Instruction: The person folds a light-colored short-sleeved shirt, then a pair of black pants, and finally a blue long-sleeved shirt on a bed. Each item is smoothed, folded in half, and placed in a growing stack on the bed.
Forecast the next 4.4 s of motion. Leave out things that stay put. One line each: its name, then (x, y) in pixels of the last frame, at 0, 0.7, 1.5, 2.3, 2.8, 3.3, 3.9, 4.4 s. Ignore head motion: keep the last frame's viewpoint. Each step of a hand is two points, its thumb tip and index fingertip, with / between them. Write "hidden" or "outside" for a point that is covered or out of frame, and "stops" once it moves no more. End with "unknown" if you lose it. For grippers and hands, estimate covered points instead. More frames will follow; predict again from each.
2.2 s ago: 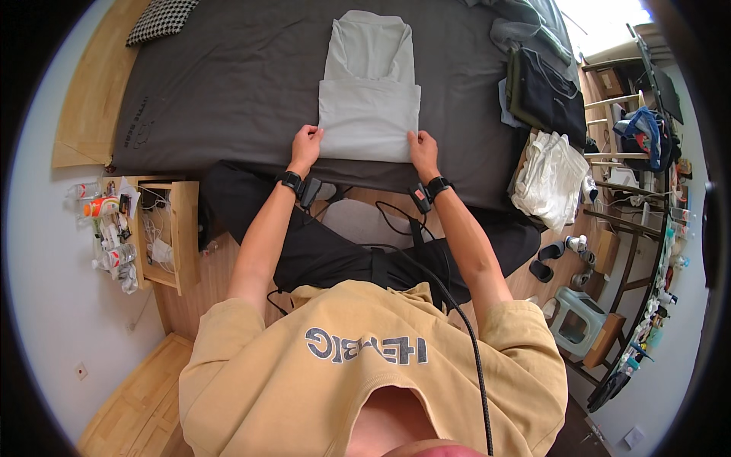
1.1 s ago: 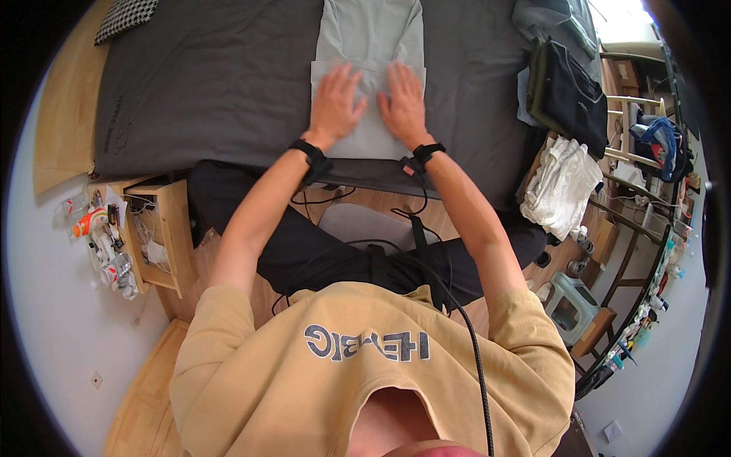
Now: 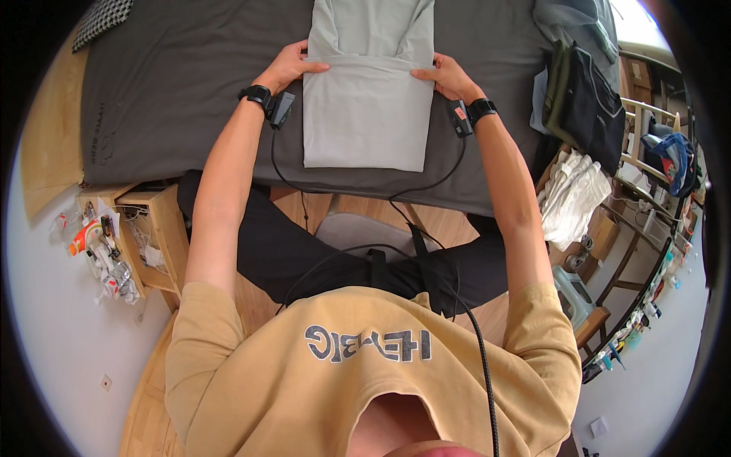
light gray shirt: (369, 78) (370, 68) (370, 66) (367, 104) (368, 106) (367, 109) (368, 115) (368, 115)
left hand: (329, 66)/(327, 46) (315, 6)/(329, 16) outside (317, 84)/(313, 79) (319, 90)/(318, 92) (325, 128)/(313, 112) (372, 88)/(371, 59) (371, 100)/(365, 67)
right hand: (411, 70)/(408, 59) (437, 19)/(419, 25) outside (422, 96)/(427, 88) (401, 131)/(406, 125) (409, 134)/(415, 136) (375, 89)/(384, 61) (373, 101)/(385, 71)

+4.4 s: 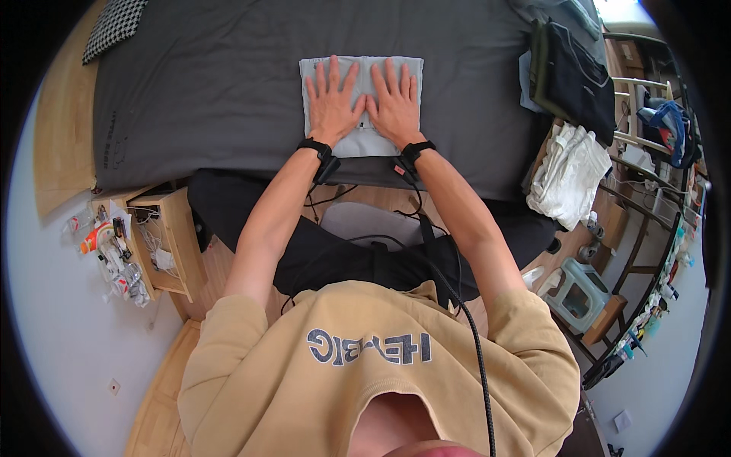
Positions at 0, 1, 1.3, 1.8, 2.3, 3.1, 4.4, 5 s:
light gray shirt: (362, 105) (361, 102) (401, 141) (422, 142) (429, 130) (428, 129) (579, 81) (586, 85)
left hand: (365, 94)/(357, 63) (321, 129)/(315, 122) (326, 155)/(319, 157) (378, 84)/(359, 62) (430, 82)/(410, 56) (398, 103)/(393, 102) (556, 69)/(539, 48) (392, 65)/(379, 44)
right hand: (367, 94)/(376, 66) (401, 124)/(404, 119) (451, 148)/(448, 139) (445, 92)/(440, 81) (431, 171)/(437, 163) (458, 143)/(458, 140) (595, 109)/(597, 109) (553, 68)/(568, 57)

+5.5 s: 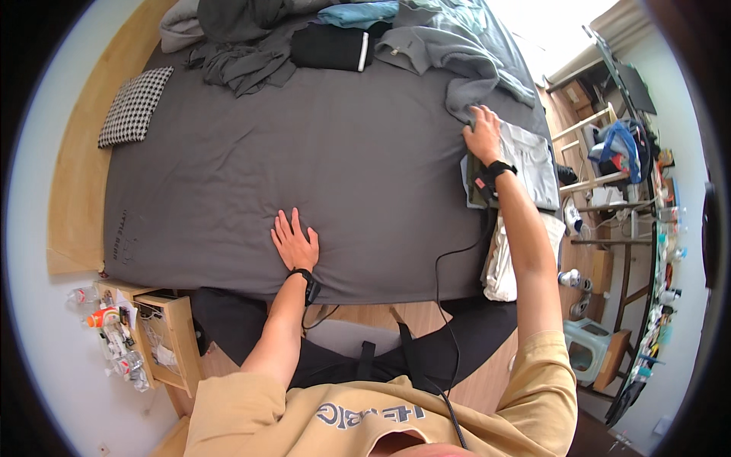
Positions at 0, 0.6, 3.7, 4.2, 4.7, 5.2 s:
black pants with white stripes: (331, 48) (329, 48) (298, 232) (304, 228) (356, 197) (385, 100)
left hand: (309, 229)/(293, 208) (315, 233)/(298, 211) (312, 311)/(320, 302) (333, 300)/(323, 284) (215, 193)/(215, 177) unknown
right hand: (469, 126)/(474, 106) (340, 65)/(342, 68) (363, 265)/(360, 247) (337, 295)/(333, 279) (554, 146)/(550, 99) unknown

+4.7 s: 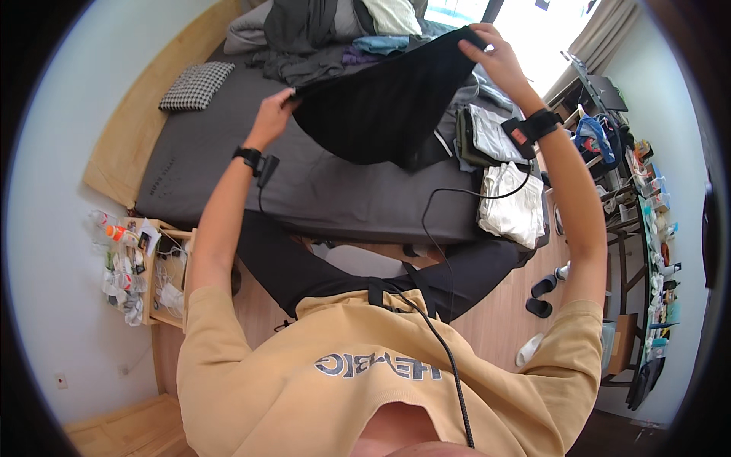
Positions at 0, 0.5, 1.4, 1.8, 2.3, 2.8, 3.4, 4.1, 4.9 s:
black pants with white stripes: (383, 109) (402, 38) (376, 116) (367, 133) (382, 136) (387, 174) (392, 194) (393, 195) (400, 181)
left hand: (297, 100)/(300, 93) outside outside (393, 3)/outside (386, 51)/(378, 43) (346, 143)/(354, 128) (368, 161)/(370, 158) (373, 162)/(372, 158) (361, 140)/(377, 133)
right hand: (458, 45)/(461, 39) outside outside (422, 11)/outside (436, 48)/(434, 35) (425, 134)/(420, 120) (411, 165)/(405, 155) (407, 161)/(401, 151) (447, 152)/(436, 135)

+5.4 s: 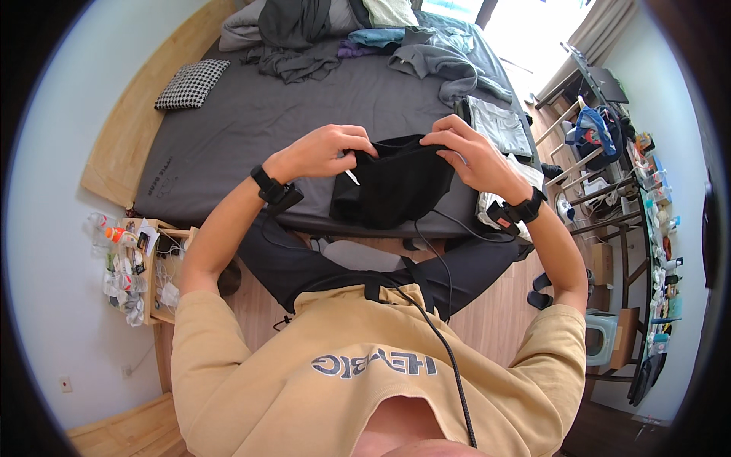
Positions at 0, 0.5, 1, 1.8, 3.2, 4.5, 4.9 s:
black pants with white stripes: (392, 183) (393, 187) (391, 179) (388, 186) (402, 187) (400, 137) (397, 134)
left hand: (356, 160)/(369, 153) (367, 180)/(368, 165) (354, 164)/(364, 146) (351, 161)/(358, 145) (369, 176)/(371, 155) (382, 87)/(349, 67) (384, 73)/(342, 59)
right hand: (443, 154)/(430, 142) (442, 175)/(426, 152) (431, 170)/(414, 147) (435, 181)/(435, 165) (454, 167)/(458, 150) (462, 86)/(467, 80) (465, 82)/(463, 66)

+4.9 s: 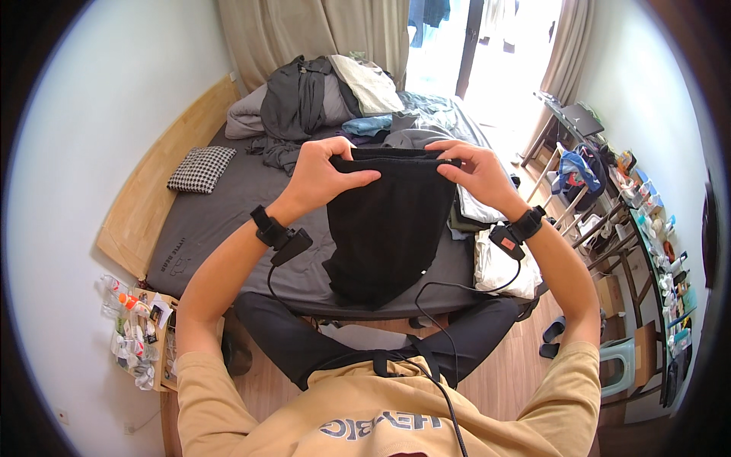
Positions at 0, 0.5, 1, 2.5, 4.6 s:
black pants with white stripes: (388, 228) (387, 192) (401, 129) (450, 144) (462, 177)
left hand: (373, 176)/(337, 166) (378, 118)/(349, 77) (330, 169)/(340, 196) (366, 118)/(368, 102) (302, 216)/(309, 225)
right hand: (441, 172)/(438, 158) (395, 115)/(388, 86) (410, 15)/outside outside (615, 37)/(616, 51)

